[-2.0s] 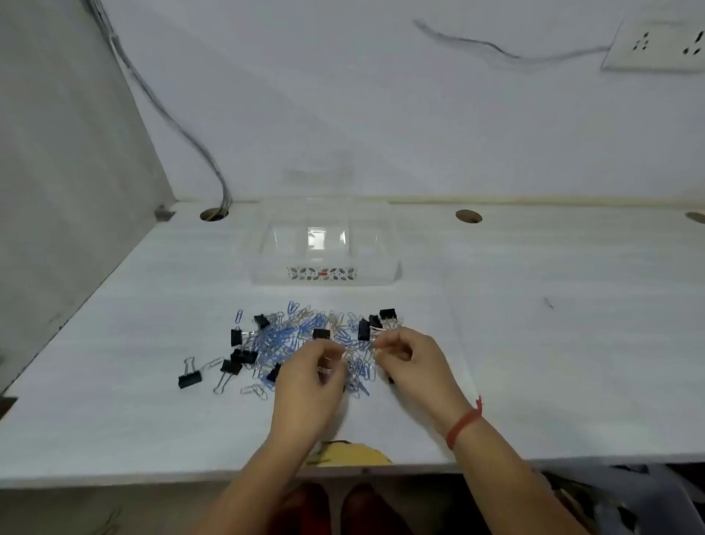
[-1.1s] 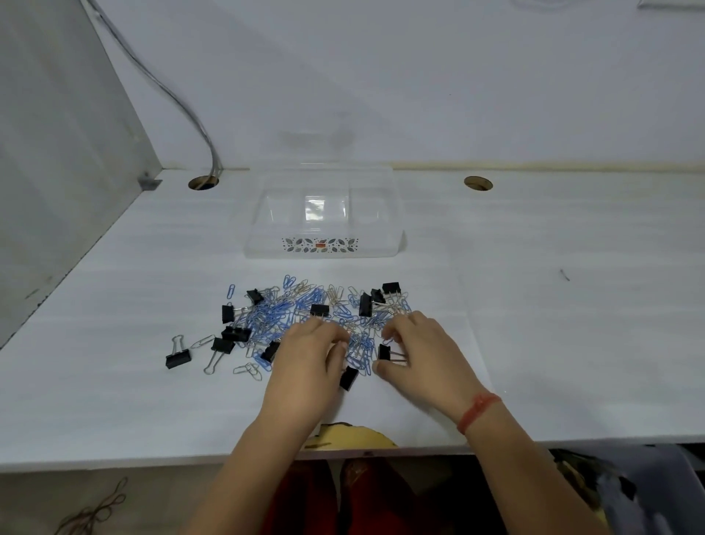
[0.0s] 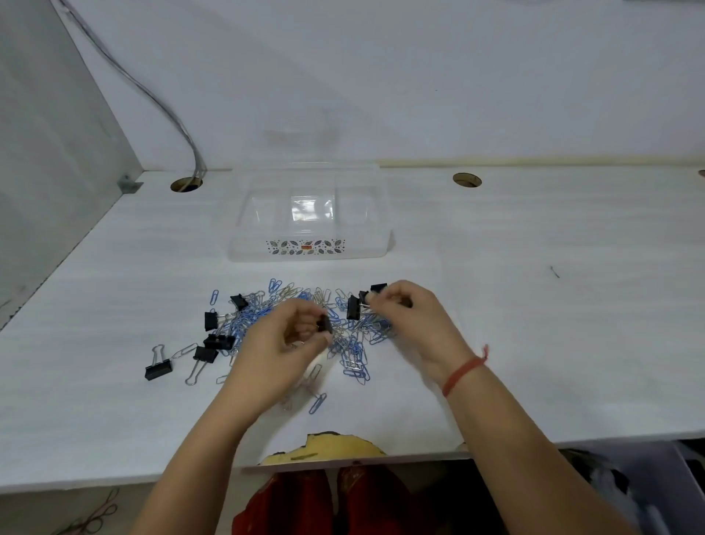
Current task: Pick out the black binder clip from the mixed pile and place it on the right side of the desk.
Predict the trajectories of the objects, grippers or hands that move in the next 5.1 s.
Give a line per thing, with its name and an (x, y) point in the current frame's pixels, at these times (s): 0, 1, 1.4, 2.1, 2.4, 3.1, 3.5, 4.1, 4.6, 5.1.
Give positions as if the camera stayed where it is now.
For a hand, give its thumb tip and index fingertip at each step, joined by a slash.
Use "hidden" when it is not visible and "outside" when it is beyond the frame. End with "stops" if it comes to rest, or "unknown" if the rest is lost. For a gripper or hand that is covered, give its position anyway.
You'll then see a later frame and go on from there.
black binder clip: (404, 301) (410, 302) hidden hidden hidden hidden hidden (438, 414) stops
black binder clip: (323, 324) (317, 300) hidden hidden hidden (379, 337) (387, 346) (398, 358) (407, 367) (407, 367)
black binder clip: (310, 309) (327, 293) (336, 278) hidden hidden hidden hidden hidden (421, 357) (421, 357)
black binder clip: (354, 308) (354, 308) (354, 308) (364, 295) (350, 274) (380, 335) hidden hidden hidden hidden
black binder clip: (365, 297) (423, 287) (422, 287) (421, 288) (420, 288) (444, 334) (447, 344) (452, 358) (455, 369) (455, 369)
black binder clip: (378, 288) (378, 288) (378, 288) (408, 280) (423, 283) (445, 325) (444, 332) (443, 341) (442, 347) (442, 347)
black binder clip: (255, 358) (255, 358) (255, 358) (255, 358) (255, 358) (255, 358) (255, 358) (255, 358) (258, 358) (262, 329)
left hand: (325, 333)/(328, 312) (328, 283)/(342, 289) (358, 285)/(356, 278) (375, 300)/(365, 289) (351, 277)/(351, 280) (375, 300)/(390, 322) (397, 319)/(441, 323) (358, 319)/(375, 319) (228, 346)/(239, 332) (212, 351)/(207, 347)
right hand: (366, 294)/(376, 300) (429, 256)/(406, 279) (382, 273)/(386, 276) (404, 268)/(390, 277) (418, 261)/(410, 274) (439, 299)/(437, 319) (458, 339)/(434, 334) (424, 320)/(407, 313) (272, 349)/(269, 337) (262, 312)/(259, 306)

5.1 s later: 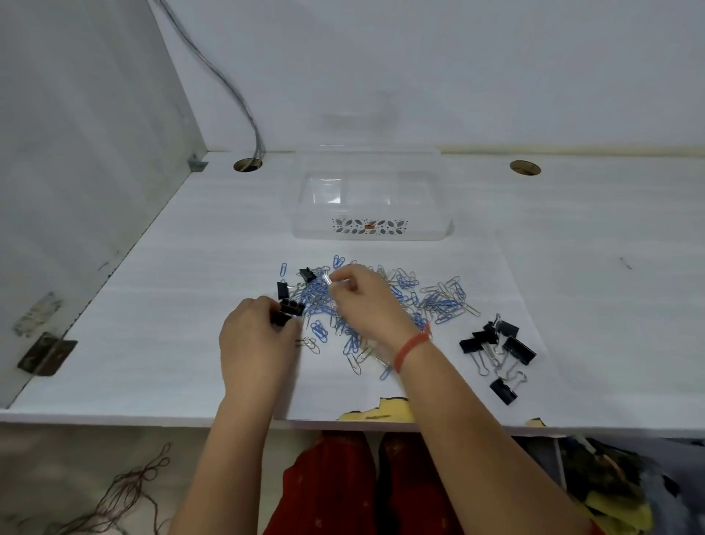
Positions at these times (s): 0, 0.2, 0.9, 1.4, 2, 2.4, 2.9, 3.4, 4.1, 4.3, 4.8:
pile of blue and silver paperclips: (369, 303) (369, 303) (369, 303) (369, 303) (369, 303) (369, 303) (369, 303) (369, 303) (369, 303) (369, 303) (350, 304)
black binder clip: (335, 299) (337, 287) (349, 287) (356, 286) (353, 281) (351, 277) (348, 272) (188, 324) (206, 328) stops
black binder clip: (239, 330) (239, 330) (238, 332) (215, 301) (244, 301) (237, 303) (229, 306) hidden hidden hidden (160, 335)
black binder clip: (280, 318) (276, 319) hidden hidden hidden hidden hidden hidden hidden hidden (188, 345)
black binder clip: (293, 308) (293, 308) (294, 294) (352, 274) (323, 257) (332, 245) (343, 264) (182, 306) (196, 308) stops
black binder clip: (283, 290) (283, 290) (283, 290) (283, 290) (283, 290) (281, 290) (240, 278) hidden hidden hidden (172, 313)
black binder clip: (307, 275) (307, 275) (307, 275) (307, 275) (303, 271) (315, 248) (338, 252) (178, 290) (153, 290) stops
left hand: (287, 317)/(282, 313) (285, 315)/(279, 307) (248, 333)/(233, 312) (197, 298)/(204, 297) (255, 268)/(246, 277) (281, 299)/(280, 281) (246, 285)/(243, 274) (142, 308)/(151, 293) (157, 305)/(166, 289) (197, 302)/(205, 283) (295, 335)/(302, 316)
right hand: (335, 284)/(329, 278) (330, 270)/(329, 270) (286, 294)/(291, 283) (346, 250)/(338, 262) (301, 276)/(297, 256) (311, 246)/(310, 246) (342, 243)/(317, 251) (190, 258)/(168, 281) (231, 292)/(204, 282) (254, 300)/(249, 289) (380, 360)/(378, 318)

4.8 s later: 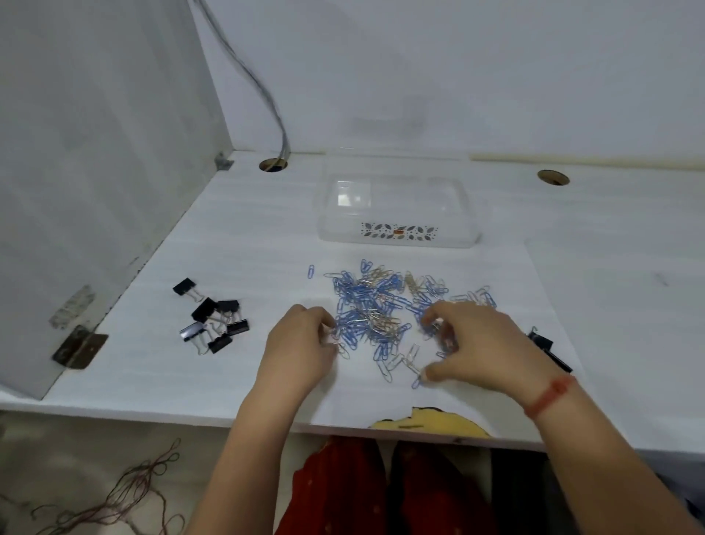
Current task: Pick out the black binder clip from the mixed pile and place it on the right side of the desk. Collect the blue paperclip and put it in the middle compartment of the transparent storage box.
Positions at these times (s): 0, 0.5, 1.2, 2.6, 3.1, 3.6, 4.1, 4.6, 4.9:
pile of blue and silver paperclips: (386, 311) (423, 314) (433, 301) (397, 316) (387, 320) (386, 321) (404, 324) (398, 306) (403, 291)
left hand: (329, 340)/(335, 320) (368, 322)/(383, 309) (427, 293)/(439, 276) (335, 281)/(351, 273) (338, 263)/(352, 257) (333, 277)/(352, 272) (391, 373)/(350, 273) (393, 324)/(392, 300) (392, 310)/(397, 288)
right hand: (419, 371)/(416, 327) (489, 305)/(477, 289) (530, 307)/(517, 296) (422, 260)/(406, 256) (387, 264)/(367, 263) (390, 273)/(368, 283) (454, 364)/(431, 294) (406, 324)/(396, 298) (414, 296)/(404, 286)

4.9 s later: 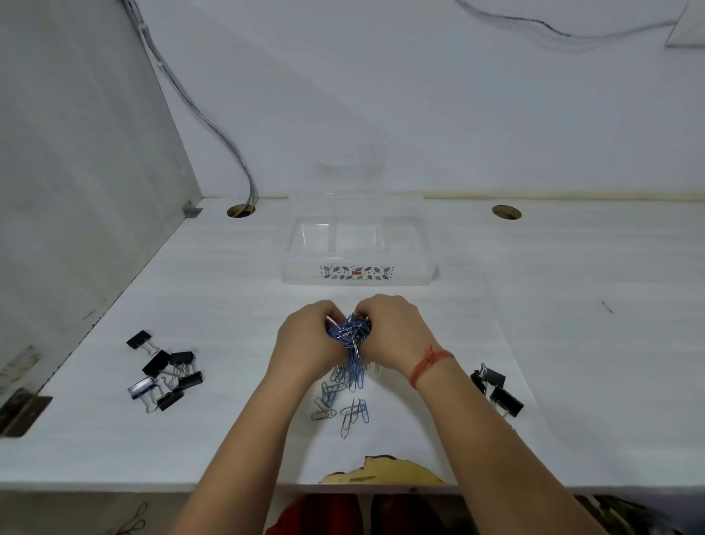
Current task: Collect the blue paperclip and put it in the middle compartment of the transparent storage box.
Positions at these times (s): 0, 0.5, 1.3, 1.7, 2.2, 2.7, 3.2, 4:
pile of blue and silver paperclips: (349, 333) (354, 263) (356, 247) stops
left hand: (341, 352)/(345, 330) (350, 287)/(351, 264) (340, 234)/(353, 227) (336, 291)/(341, 287) (315, 326)/(325, 318) (343, 427)/(318, 347) (330, 383)/(321, 339) (335, 395)/(331, 359)
right hand: (363, 336)/(354, 326) (368, 284)/(361, 269) (372, 228)/(365, 226) (375, 300)/(361, 294) (368, 315)/(346, 309) (382, 386)/(363, 333) (374, 332)/(351, 327) (347, 394)/(342, 359)

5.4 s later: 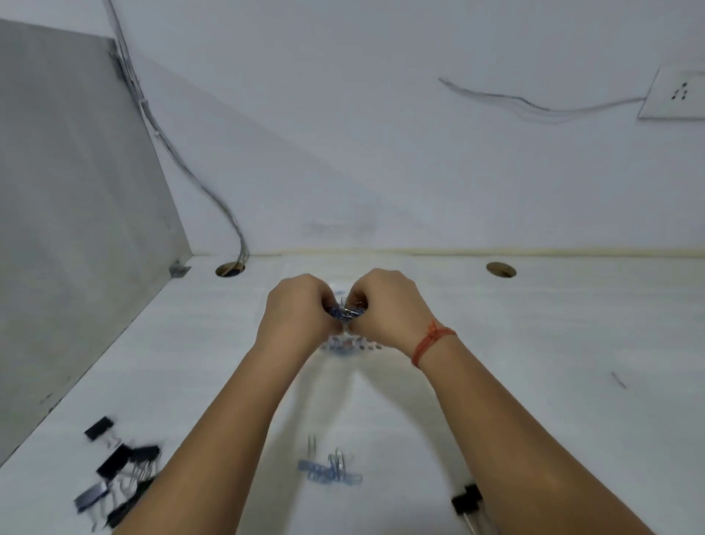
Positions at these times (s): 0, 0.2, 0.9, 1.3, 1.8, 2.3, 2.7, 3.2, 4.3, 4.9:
small bunch of paperclips: (345, 311) (348, 274) (348, 307) stops
few blue and silver paperclips: (329, 471) (329, 471) (329, 471) (330, 452) (331, 449) (335, 444) (363, 431) hidden (409, 414) (416, 424)
left hand: (336, 327)/(337, 322) (344, 286)/(341, 281) (328, 313)/(336, 311) (313, 458)/(320, 430) (312, 461)/(326, 456) (314, 459)/(311, 459) (316, 445)/(310, 436) (335, 446)/(319, 447) (366, 425)/(368, 413) (355, 419)/(363, 416)
right hand: (356, 316)/(347, 312) (355, 279)/(353, 277) (370, 333)/(352, 335) (328, 454)/(329, 434) (350, 450)/(338, 451) (354, 449)/(343, 449) (361, 433)/(361, 420) (356, 474)/(367, 481) (399, 393)/(396, 394) (416, 409)/(412, 402)

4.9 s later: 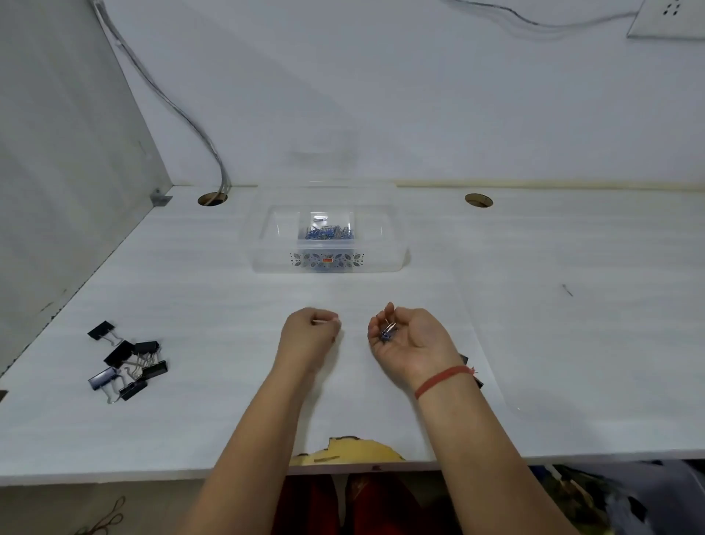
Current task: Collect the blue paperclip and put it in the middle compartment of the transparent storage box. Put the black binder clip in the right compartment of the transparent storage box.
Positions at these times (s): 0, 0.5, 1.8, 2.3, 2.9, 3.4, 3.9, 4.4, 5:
few blue and silver paperclips: (388, 330) (354, 221) hidden hidden hidden hidden hidden hidden hidden
black binder clip: (421, 372) (421, 372) (421, 372) (382, 345) (294, 337) (291, 335) (288, 334) (316, 344) (352, 358)
black binder clip: (435, 364) (435, 364) (435, 364) (391, 344) (323, 345) (324, 342) (293, 329) (320, 337) (354, 348)
black binder clip: hidden hidden hidden hidden (337, 334) (337, 334) (337, 334) (325, 322) (359, 343)
black binder clip: (468, 377) (468, 377) (468, 377) (414, 347) (397, 339) (382, 333) (380, 318) (412, 320) (459, 324)
black binder clip: (456, 356) (456, 356) (456, 356) (409, 343) (364, 330) (364, 330) (357, 328) (397, 325) (458, 320)
left hand: (333, 323)/(340, 321) (305, 225)/(314, 223) (403, 313)/(402, 302) (376, 345)/(386, 335) (297, 351)/(301, 342) (338, 340)/(312, 341) (297, 323)/(306, 326) (351, 322)/(324, 315) (352, 332)/(361, 342)
right hand: (387, 313)/(382, 305) (354, 210)/(346, 203) (436, 327)/(432, 299) (398, 364)/(397, 335) (371, 330)/(374, 316) (379, 314)/(379, 314) (356, 325)/(361, 317) (364, 318)/(369, 305) (459, 284)/(454, 309)

